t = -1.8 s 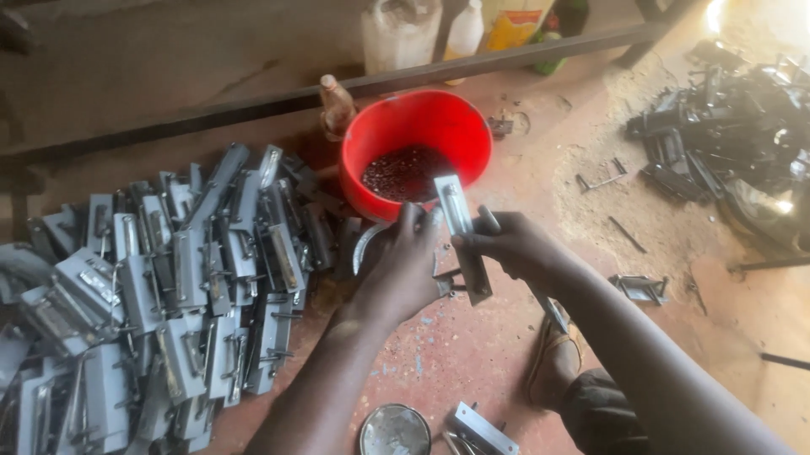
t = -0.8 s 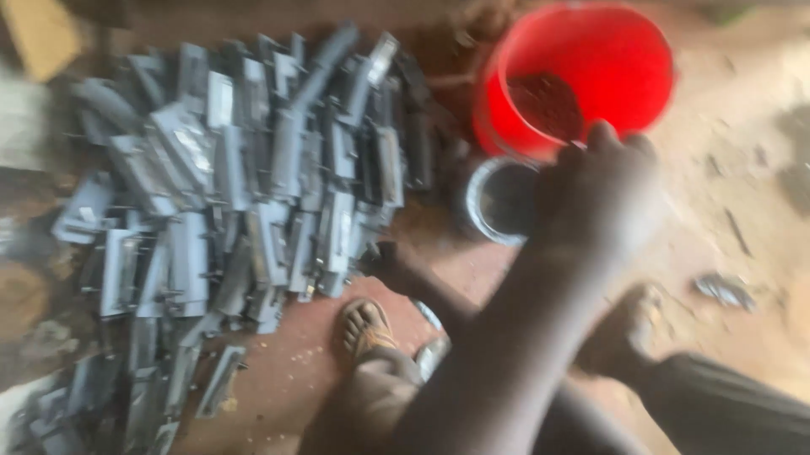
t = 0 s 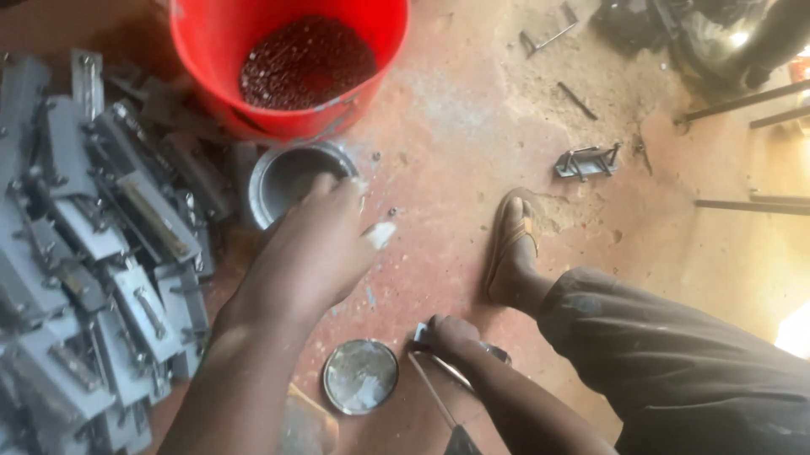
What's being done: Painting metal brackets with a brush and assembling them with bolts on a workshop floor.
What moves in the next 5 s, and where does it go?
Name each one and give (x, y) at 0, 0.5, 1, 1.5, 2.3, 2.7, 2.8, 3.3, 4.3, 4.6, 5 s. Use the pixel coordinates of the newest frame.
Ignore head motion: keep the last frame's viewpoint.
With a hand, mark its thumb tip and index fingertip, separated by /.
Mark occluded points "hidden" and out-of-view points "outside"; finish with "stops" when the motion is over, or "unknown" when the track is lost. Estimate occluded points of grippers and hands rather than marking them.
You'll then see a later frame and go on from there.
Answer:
dark steel bracket with bolts: (587, 162) (587, 162) (567, 162) (579, 168) (319, 199) (312, 186) (303, 193) (305, 199) (310, 214) (284, 215) (294, 225)
paintbrush: hidden hidden hidden hidden hidden hidden hidden hidden (391, 256) (443, 261) (409, 278)
left hand: (390, 227)/(358, 209) (350, 240)/(324, 213) unknown
right hand: (406, 346)/(435, 330) (428, 204)/(440, 199) (563, 157)/(565, 154) (547, 186)/(554, 184) (427, 153)/(441, 157) (340, 190)/(352, 181) (310, 189)/(315, 175) (337, 203)/(348, 194) (320, 214)/(329, 198) (362, 213)/(370, 211) (353, 249)/(368, 245)

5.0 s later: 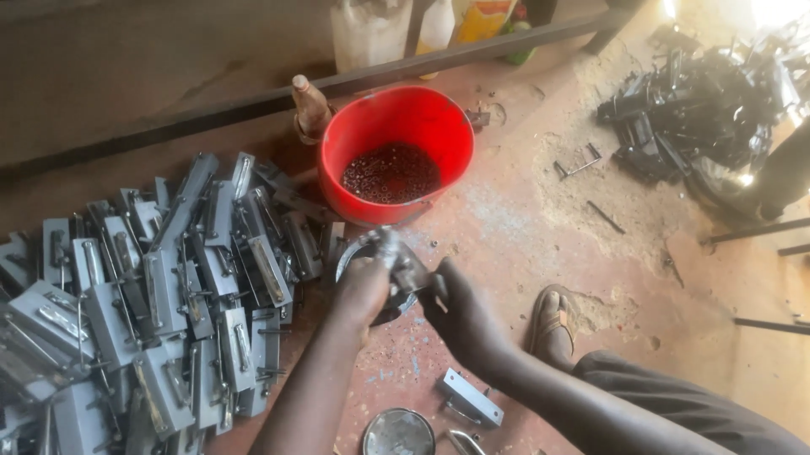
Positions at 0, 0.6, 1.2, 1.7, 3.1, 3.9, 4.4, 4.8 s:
dark steel bracket with bolts: (399, 263) (385, 248) (385, 245) (373, 243) (378, 222) (337, 208) (385, 212) (394, 213)
paintbrush: (463, 321) (460, 326) (458, 332) (468, 316) (466, 290) (404, 265) (414, 279) (414, 279)
left hand: (391, 237)/(405, 280) (394, 219)/(386, 242) (372, 226)/(370, 238) (402, 214)/(376, 228) (396, 194)/(362, 201) (344, 164)/(328, 183) (396, 185)/(384, 193) (414, 185)/(401, 194)
right hand: (423, 293)/(435, 292) (389, 304)/(402, 267) (379, 293)/(395, 264) (412, 251)/(411, 269) (418, 244)/(411, 236) (415, 317)/(406, 280) (453, 214)/(427, 251) (434, 213)/(426, 234)

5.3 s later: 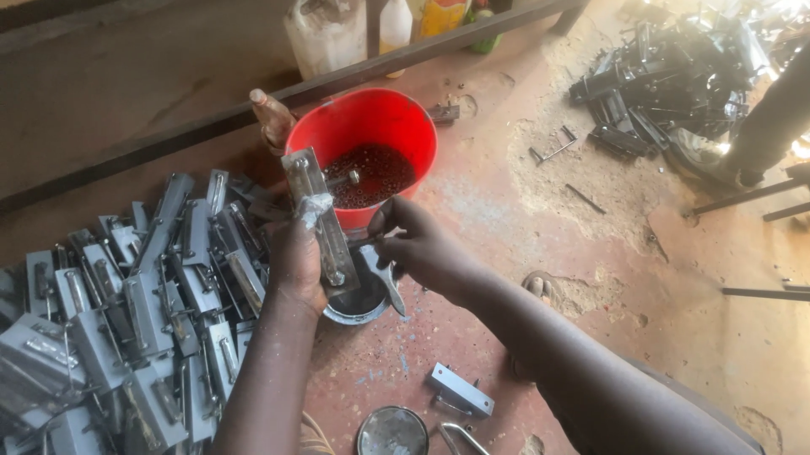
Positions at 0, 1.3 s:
dark steel bracket with bolts: (321, 222) (305, 222)
left hand: (352, 197)/(340, 198) (296, 196)/(328, 188)
right hand: (376, 240)/(372, 233) (357, 240)/(368, 264)

